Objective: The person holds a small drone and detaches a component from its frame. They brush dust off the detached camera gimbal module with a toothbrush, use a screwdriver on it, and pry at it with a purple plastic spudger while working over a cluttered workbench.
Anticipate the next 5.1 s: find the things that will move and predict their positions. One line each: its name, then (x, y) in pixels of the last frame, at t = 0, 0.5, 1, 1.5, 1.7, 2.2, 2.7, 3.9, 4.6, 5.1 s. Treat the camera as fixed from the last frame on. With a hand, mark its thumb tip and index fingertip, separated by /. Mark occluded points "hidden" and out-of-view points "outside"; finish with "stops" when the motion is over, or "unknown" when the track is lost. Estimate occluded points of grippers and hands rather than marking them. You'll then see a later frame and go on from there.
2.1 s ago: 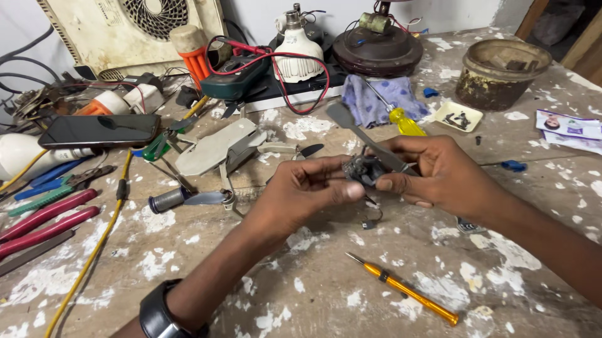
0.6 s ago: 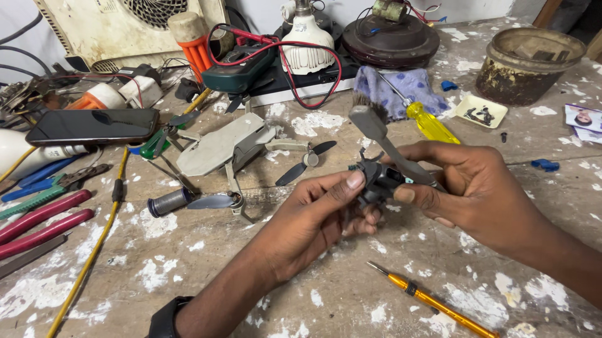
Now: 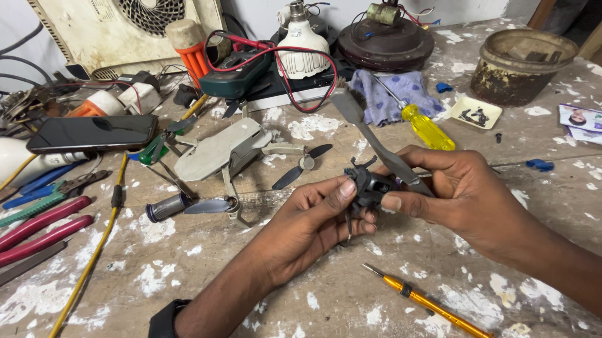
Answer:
dark grey camera gimbal module: (369, 187) (363, 187) (355, 186) (355, 187) (355, 184) (352, 181) (351, 181) (336, 161) (336, 172) (330, 167)
grey toothbrush: (388, 158) (374, 156) (363, 166) (363, 167) (361, 172) (455, 266) (431, 275) (438, 178) (391, 171) (389, 180)
left hand: (347, 184)/(371, 194) (346, 187)/(375, 183) (342, 193)/(363, 176) (344, 192)/(365, 186) (342, 189)/(362, 188) (335, 180)/(357, 165) (338, 184)/(357, 165) (344, 187)/(325, 130) (343, 184)/(339, 154) (331, 184)/(327, 151)
right hand: (394, 203)/(379, 176) (392, 192)/(373, 177) (383, 199)/(369, 181) (380, 195)/(368, 181) (378, 202)/(367, 178) (376, 219)/(368, 190) (380, 226)/(373, 195) (399, 209)/(399, 187) (395, 180)/(427, 190) (398, 191)/(419, 182)

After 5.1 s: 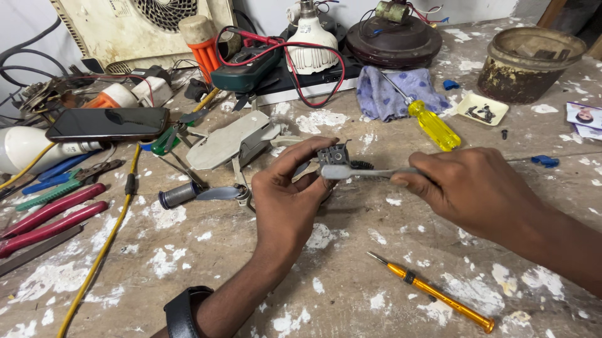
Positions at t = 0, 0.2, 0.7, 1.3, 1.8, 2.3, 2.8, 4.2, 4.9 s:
dark grey camera gimbal module: (333, 158) (334, 161) (335, 159) (342, 167) (355, 169) (355, 172) (358, 178) (351, 168) (361, 167)
grey toothbrush: (390, 172) (406, 149) (407, 144) (396, 162) (403, 172) (428, 149) (414, 159) (425, 145) (420, 145)
left hand: (333, 175)/(330, 142) (340, 177)/(334, 147) (341, 174)/(336, 144) (345, 179)/(344, 149) (354, 187)/(361, 155) (360, 186)/(360, 157) (361, 194)/(366, 160) (353, 185)/(355, 156) (361, 185)/(353, 147)
right hand: (399, 183)/(420, 175) (408, 159)/(439, 167) (417, 156)/(447, 161) (404, 175)/(434, 168) (413, 186)/(446, 174) (435, 161)/(470, 146) (418, 172)/(451, 158) (436, 159)/(466, 147) (430, 155)/(462, 150)

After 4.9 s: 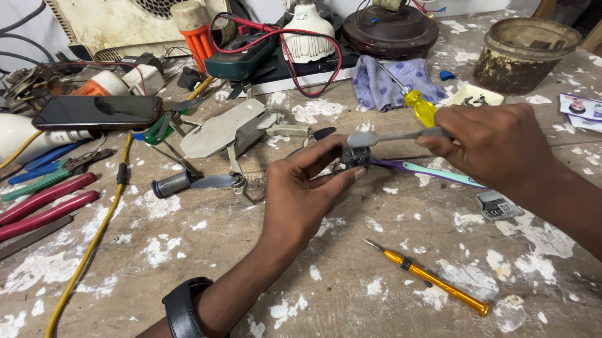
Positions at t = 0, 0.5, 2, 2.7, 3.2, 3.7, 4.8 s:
dark grey camera gimbal module: (356, 156) (375, 163) (372, 167) (380, 156) (378, 152) (374, 155) (367, 161)
grey toothbrush: (414, 135) (393, 154) (393, 158) (405, 133) (424, 119) (406, 128) (388, 185)
left hand: (356, 173)/(348, 136) (365, 176)/(373, 161) (349, 170)/(359, 170) (359, 174)/(353, 129) (360, 172)/(358, 144) (357, 170)/(361, 143) (358, 182)/(364, 151)
right hand: (424, 145)/(455, 140) (392, 178)/(383, 151) (398, 186)/(388, 148) (405, 178)/(394, 148) (391, 181)/(389, 139) (391, 175)/(389, 146) (388, 196)/(386, 156)

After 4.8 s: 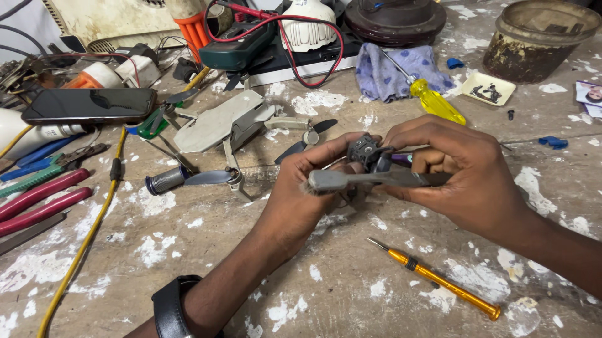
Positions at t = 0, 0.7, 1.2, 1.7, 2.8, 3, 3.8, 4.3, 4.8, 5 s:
dark grey camera gimbal module: (368, 154) (361, 142) (359, 136) (355, 142) (349, 146) (340, 143) (347, 145) (362, 151) (371, 147) (376, 148)
grey toothbrush: (390, 178) (405, 171) (403, 148) (420, 127) (416, 127) (400, 151) (417, 123) (427, 116) (428, 102) (434, 115)
left hand: (358, 175)/(365, 143) (358, 171)/(355, 119) (355, 165)/(363, 118) (357, 159)/(356, 119) (354, 163)/(352, 126) (343, 161)/(348, 123) (351, 161)/(347, 126) (369, 171)/(364, 129) (377, 168)/(374, 127) (374, 166)/(374, 124)
right hand: (390, 189)/(388, 148) (401, 186)/(403, 154) (407, 161)/(437, 160) (431, 140)/(462, 144) (421, 143)/(457, 129) (408, 165)/(438, 145) (424, 140)/(469, 131) (432, 129)/(473, 133) (438, 114)/(465, 117) (442, 123)/(463, 122)

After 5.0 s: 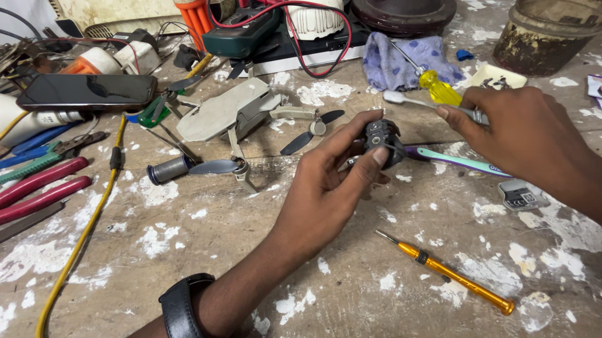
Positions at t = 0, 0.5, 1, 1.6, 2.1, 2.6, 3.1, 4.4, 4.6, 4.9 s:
dark grey camera gimbal module: (382, 141) (375, 144) (361, 131) (362, 144) (366, 158) (362, 158) (361, 159) (359, 177) stops
grey toothbrush: (442, 107) (447, 119) (454, 131) stops
orange precision screwdriver: (446, 271) (446, 271) (446, 271) (451, 158) (467, 147) (460, 158) (453, 164) (409, 185) (399, 185) (393, 181)
left hand: (381, 158)/(380, 116) (347, 138)/(371, 120) (347, 139)/(351, 112) (362, 163)/(368, 121) (368, 173)/(378, 134) (365, 176)/(376, 135) (363, 178)/(374, 138) (361, 186)/(371, 154) (362, 187)/(371, 152) (362, 186)/(371, 149)
right hand: (447, 117)/(469, 116) (450, 136)/(475, 113) (445, 275)/(459, 242) (448, 167)/(433, 162) (455, 171)/(449, 148) (450, 185)/(442, 156) (442, 187)/(438, 161) (416, 211)/(414, 182) (453, 205)/(411, 175) (458, 193)/(417, 173)

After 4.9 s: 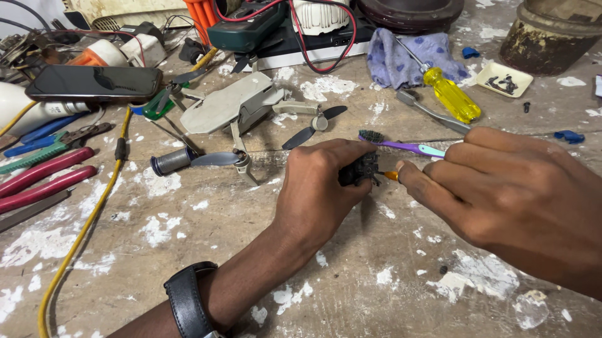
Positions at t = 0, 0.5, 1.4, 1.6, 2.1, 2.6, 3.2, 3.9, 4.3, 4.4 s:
dark grey camera gimbal module: (360, 169) (364, 168) (360, 169) (359, 171) (369, 175) (365, 153) (376, 169) (386, 171) (395, 197) (394, 201)
orange precision screwdriver: (393, 176) (403, 175) (421, 175) (414, 176) (453, 172) (469, 156) (478, 161) (484, 169) (468, 185) (461, 190)
left hand: (363, 182)/(373, 144) (367, 179)/(376, 144) (361, 180)/(369, 145) (361, 182)/(368, 145) (364, 183)/(378, 153) (372, 170)/(374, 125) (379, 188)/(382, 144) (390, 187)/(397, 144) (395, 219)/(399, 184) (397, 223)/(402, 186)
right hand: (460, 190)/(419, 169) (427, 214)/(415, 199) (426, 198)/(433, 190) (424, 199)/(422, 175) (428, 186)/(426, 182) (468, 178)/(432, 153) (465, 193)/(445, 165) (476, 180)/(493, 190) (476, 201)/(481, 195) (473, 201)/(480, 196)

